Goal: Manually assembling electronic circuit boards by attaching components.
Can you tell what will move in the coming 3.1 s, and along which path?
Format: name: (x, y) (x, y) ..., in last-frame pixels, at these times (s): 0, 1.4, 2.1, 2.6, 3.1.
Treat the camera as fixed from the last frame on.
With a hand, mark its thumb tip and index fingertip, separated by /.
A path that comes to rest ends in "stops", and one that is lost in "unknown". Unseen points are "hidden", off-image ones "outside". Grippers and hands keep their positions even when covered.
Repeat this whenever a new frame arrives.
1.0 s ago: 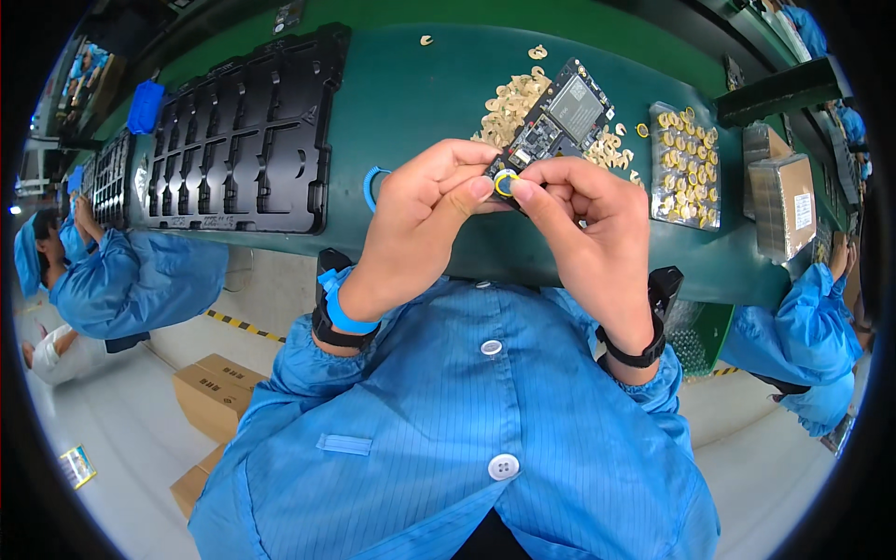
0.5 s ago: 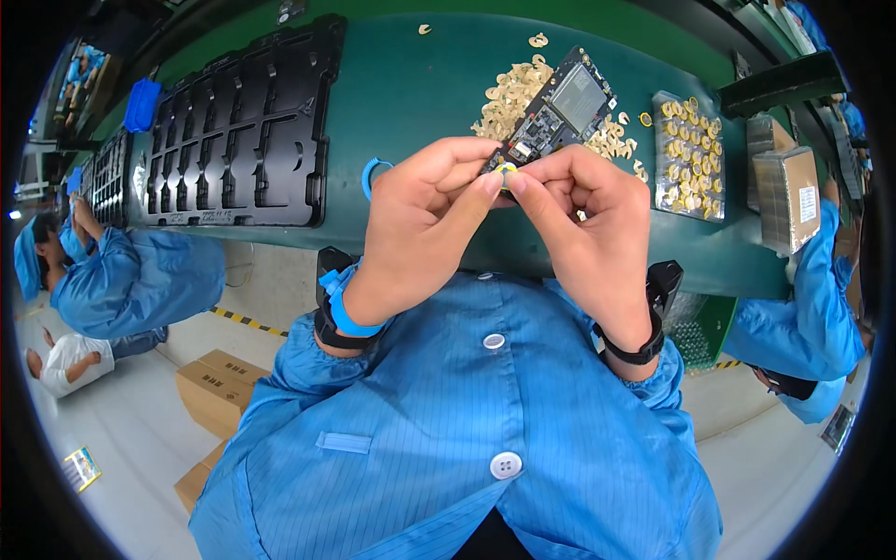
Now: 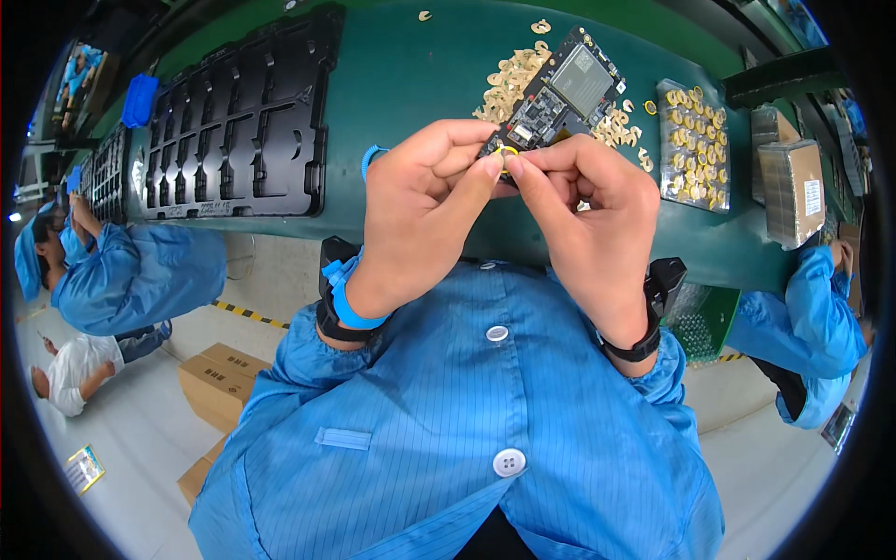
black circuit board: (557, 101) (536, 106) (546, 101) (552, 101) (558, 106)
yellow-rimmed coin cell battery: (505, 160) (478, 158) (490, 163) (498, 169) (498, 174)
left hand: (496, 160)/(505, 129) (468, 152)/(478, 125) (479, 159)/(486, 128) (478, 166)/(488, 130) (481, 172)/(487, 134)
right hand: (523, 168)/(532, 172) (546, 171)/(556, 154) (527, 182)/(530, 147) (529, 193)/(524, 156) (530, 199)/(520, 160)

